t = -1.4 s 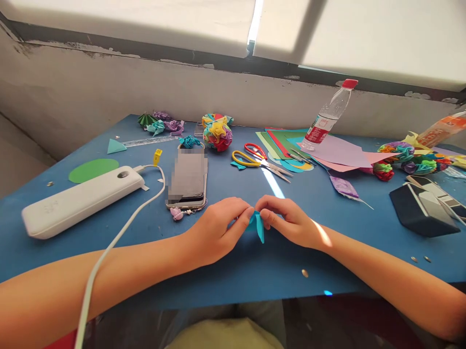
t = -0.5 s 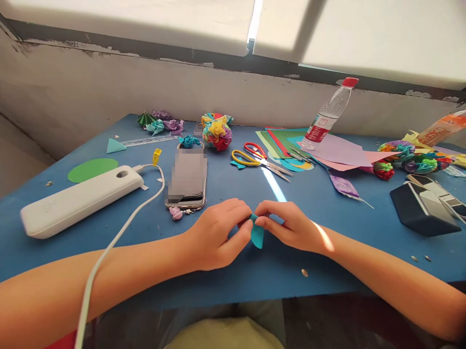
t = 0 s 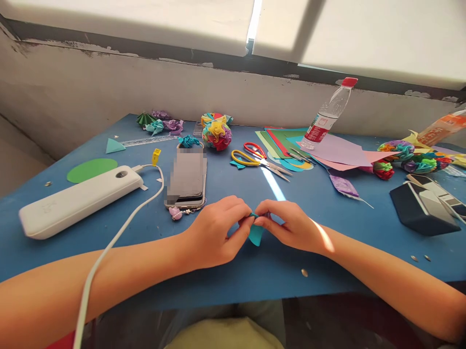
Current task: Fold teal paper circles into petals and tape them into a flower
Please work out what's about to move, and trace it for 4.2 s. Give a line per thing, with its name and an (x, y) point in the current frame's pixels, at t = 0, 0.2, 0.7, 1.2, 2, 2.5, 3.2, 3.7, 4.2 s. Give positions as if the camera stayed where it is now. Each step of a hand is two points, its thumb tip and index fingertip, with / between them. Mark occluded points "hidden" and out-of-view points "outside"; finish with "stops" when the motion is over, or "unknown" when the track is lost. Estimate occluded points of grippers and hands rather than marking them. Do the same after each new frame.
folded teal paper circle: (256, 233) (255, 231) (255, 230) (253, 226) (255, 223) (255, 215) (254, 215) (253, 210) (255, 203)
left hand: (249, 219)/(248, 230) (250, 218)/(248, 228) (247, 218)/(249, 224) (247, 215)/(254, 218) (250, 217)/(253, 222) (250, 215)/(249, 220) (251, 219)/(250, 226) (245, 212)/(247, 219) (245, 205)/(248, 212)
right hand: (257, 221)/(257, 222) (258, 219)/(258, 221) (260, 217)/(255, 221) (259, 214)/(255, 218) (261, 215)/(257, 220) (261, 209)/(261, 211) (259, 216)/(261, 219) (277, 185)/(276, 182) (271, 193)/(276, 196)

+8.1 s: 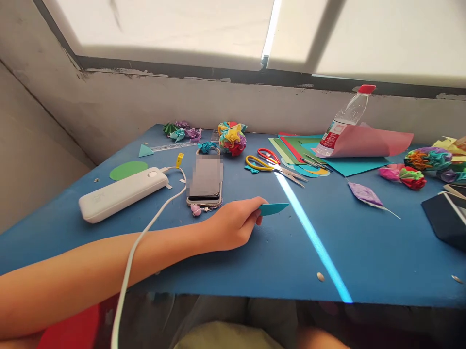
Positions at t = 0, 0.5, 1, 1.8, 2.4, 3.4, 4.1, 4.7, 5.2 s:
folded teal paper circle: (272, 208) (275, 210) (260, 193) (262, 191) (270, 197) (259, 199) (270, 203) (268, 206) (267, 215)
left hand: (258, 214)/(265, 222) (258, 215)/(264, 223) (256, 203)/(260, 204) (253, 196)/(253, 188) (258, 202)/(262, 194) (260, 199)/(256, 195) (261, 206)/(269, 209) (261, 210)/(269, 214) (259, 212)/(259, 225)

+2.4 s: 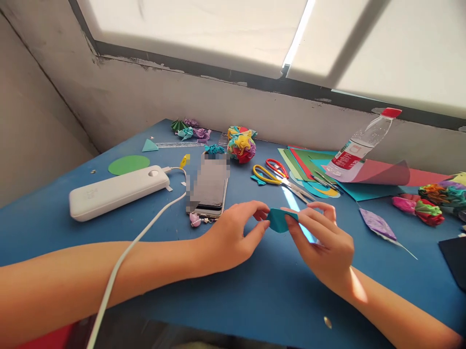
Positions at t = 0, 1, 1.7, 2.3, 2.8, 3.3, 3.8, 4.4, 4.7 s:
folded teal paper circle: (280, 220) (267, 220) (278, 225) (275, 227) (274, 239) (267, 240) (263, 239) stops
left hand: (265, 224)/(271, 214) (268, 219)/(263, 213) (268, 228)/(276, 231) (267, 231)/(275, 237) (265, 234)/(263, 249) (255, 236)/(247, 245) (250, 233)/(256, 239) (247, 228)/(253, 241) (239, 234)/(241, 249)
right hand: (289, 218)/(285, 218) (272, 232)/(262, 218) (273, 225)/(273, 221) (273, 224)/(272, 222) (274, 225)/(271, 231) (267, 229)/(269, 237) (275, 237)/(260, 233) (268, 247)/(259, 239) (271, 244)/(259, 237)

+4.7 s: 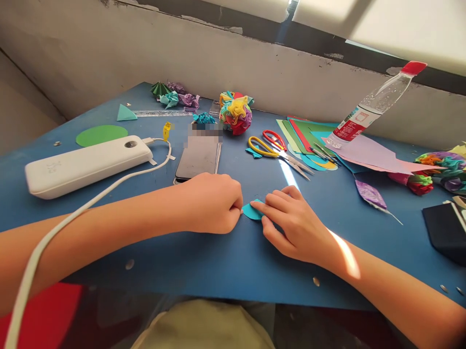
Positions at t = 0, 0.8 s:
left hand: (232, 207)/(233, 222) (239, 213)/(234, 224)

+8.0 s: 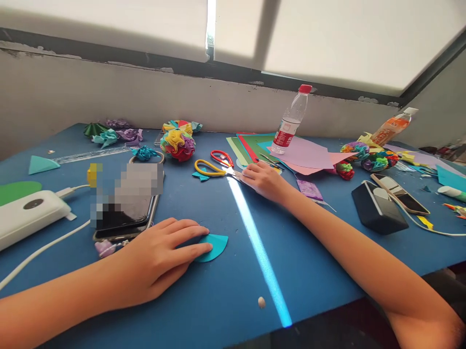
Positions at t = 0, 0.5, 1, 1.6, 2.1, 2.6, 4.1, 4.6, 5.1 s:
folded teal paper circle: (212, 246) (213, 248) (206, 247) (207, 246) (207, 246) (207, 247) (208, 246) (207, 247) (202, 236)
left hand: (186, 254)/(212, 251) (185, 252)/(213, 250) (191, 260)/(210, 237) (190, 256)/(210, 240) (191, 254)/(211, 239) (190, 256)/(210, 241) (190, 255)/(210, 240) (192, 254)/(212, 240) (185, 239)/(199, 233)
right hand: (246, 178)/(239, 178) (247, 176)/(244, 180) (252, 168)/(251, 170) (250, 173)/(251, 174) (257, 160)/(251, 170) (240, 181)/(248, 180) (243, 178)/(250, 176) (239, 177)/(243, 177) (241, 182)/(251, 179)

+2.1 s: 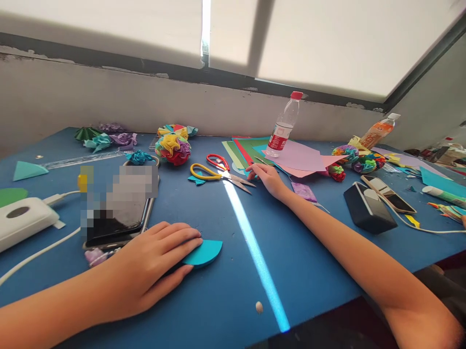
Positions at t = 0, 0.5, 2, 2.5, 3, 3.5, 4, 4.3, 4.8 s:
folded teal paper circle: (203, 252) (203, 253) (204, 252) (203, 253) (198, 242) (194, 222) (187, 238) (188, 233) (187, 253)
left hand: (186, 261)/(207, 245) (185, 263)/(206, 246) (185, 262)/(206, 246) (187, 261)/(207, 246) (180, 245)/(195, 239) (180, 232)/(184, 239) (178, 226)/(165, 231) (180, 248)/(179, 255) (186, 239)/(187, 250)
right hand: (252, 165)/(246, 174) (236, 186)/(244, 184) (238, 182)/(246, 180) (235, 182)/(239, 181) (237, 186)/(247, 184) (197, 231)/(207, 204) (191, 239)/(207, 251) (196, 240)/(199, 257) (202, 258)/(192, 255)

